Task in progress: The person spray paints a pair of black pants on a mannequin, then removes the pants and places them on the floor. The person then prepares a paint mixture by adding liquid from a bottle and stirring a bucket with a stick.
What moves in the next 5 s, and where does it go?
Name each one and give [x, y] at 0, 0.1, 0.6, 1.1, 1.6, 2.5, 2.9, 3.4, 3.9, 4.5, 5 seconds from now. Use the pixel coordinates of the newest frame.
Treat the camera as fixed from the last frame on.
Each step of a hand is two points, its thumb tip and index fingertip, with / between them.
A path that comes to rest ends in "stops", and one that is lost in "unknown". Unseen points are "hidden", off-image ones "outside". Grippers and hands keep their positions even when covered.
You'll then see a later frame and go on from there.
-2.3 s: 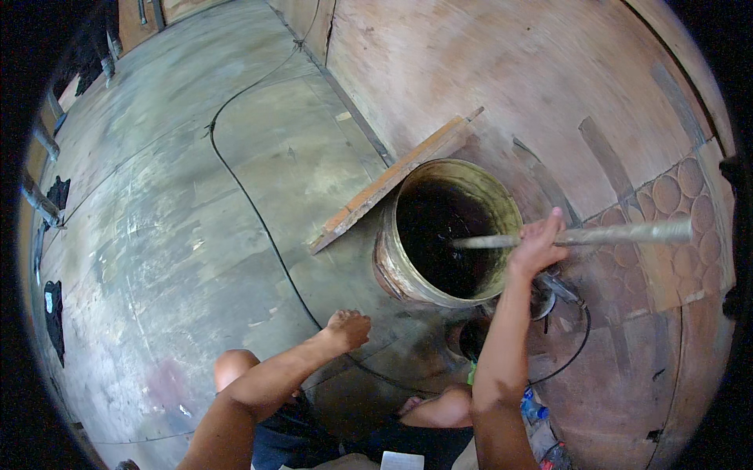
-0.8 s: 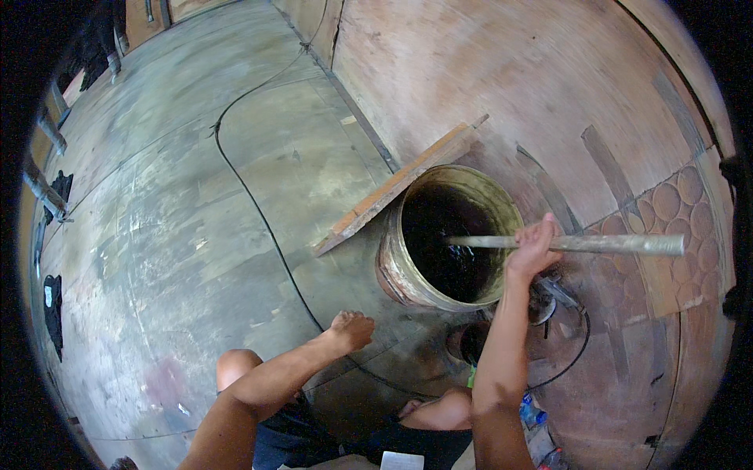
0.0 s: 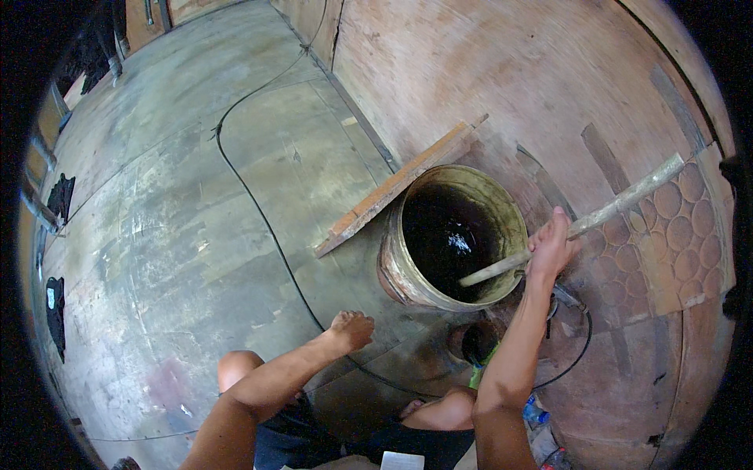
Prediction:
long paint-stained stirring stick: [576, 228] [581, 236] [581, 240] [585, 236] [583, 220] [565, 221] [558, 248] [561, 259] [557, 240] [567, 230] [569, 242]
right hand: [559, 206]/[552, 231] [563, 210]/[552, 231] [566, 213]/[554, 233] [563, 212]/[552, 233] [560, 198]/[551, 221] [547, 199]/[542, 228] [552, 218]/[542, 246] [559, 230]/[548, 256] [555, 212]/[547, 237] [558, 203]/[553, 232] [564, 215]/[556, 243]

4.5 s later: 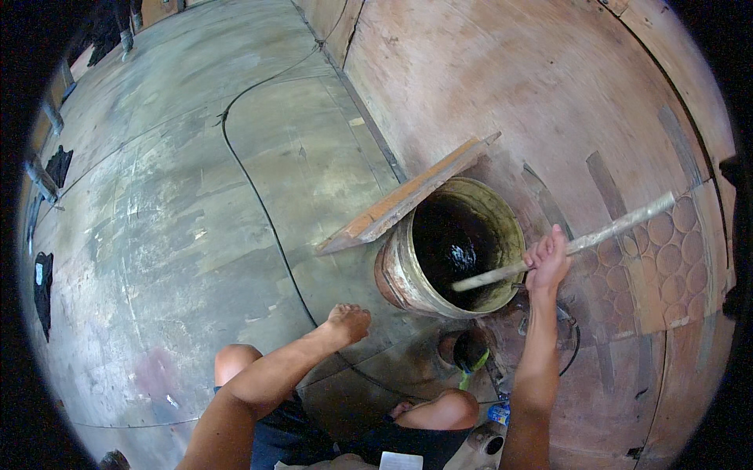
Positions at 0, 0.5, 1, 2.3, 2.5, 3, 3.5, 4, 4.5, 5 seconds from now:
long paint-stained stirring stick: [566, 249] [566, 261] [565, 260] [555, 262] [575, 252] stops

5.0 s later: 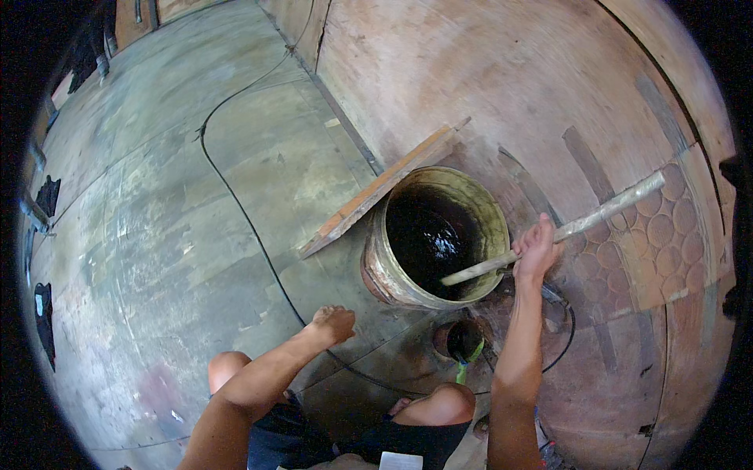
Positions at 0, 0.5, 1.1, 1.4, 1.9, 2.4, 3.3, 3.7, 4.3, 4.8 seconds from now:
long paint-stained stirring stick: [555, 235] [557, 236] [562, 232] [543, 248] stops
right hand: [546, 214]/[538, 239] [545, 213]/[539, 239] [550, 210]/[541, 233] [531, 223]/[522, 249] [536, 219]/[527, 248] [535, 218]/[527, 246] [532, 213]/[522, 237] [540, 217]/[527, 240] [537, 222]/[528, 249] [534, 218]/[526, 244]

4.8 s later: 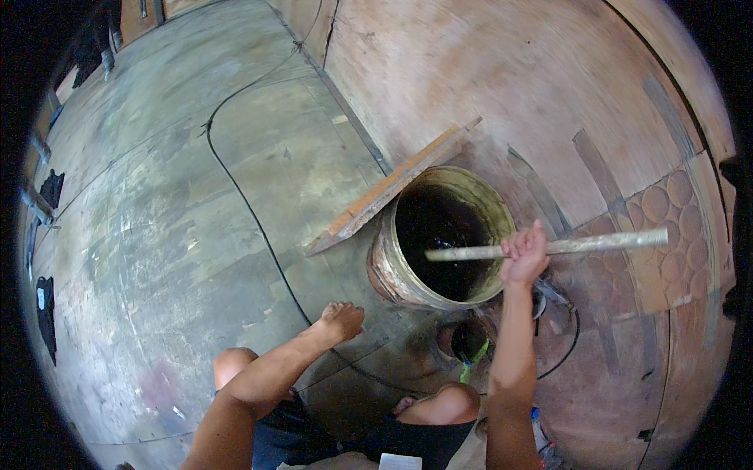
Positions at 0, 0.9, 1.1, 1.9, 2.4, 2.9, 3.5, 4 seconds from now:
long paint-stained stirring stick: [547, 248] [548, 252] [571, 242] [548, 256] [555, 232] [544, 255] [567, 268] [557, 247]
right hand: [543, 220]/[534, 246] [541, 222]/[529, 249] [557, 220]/[549, 248] [537, 225]/[524, 250] [538, 205]/[527, 224] [496, 249]/[493, 245] [525, 261]/[522, 266] [520, 241]/[514, 246]

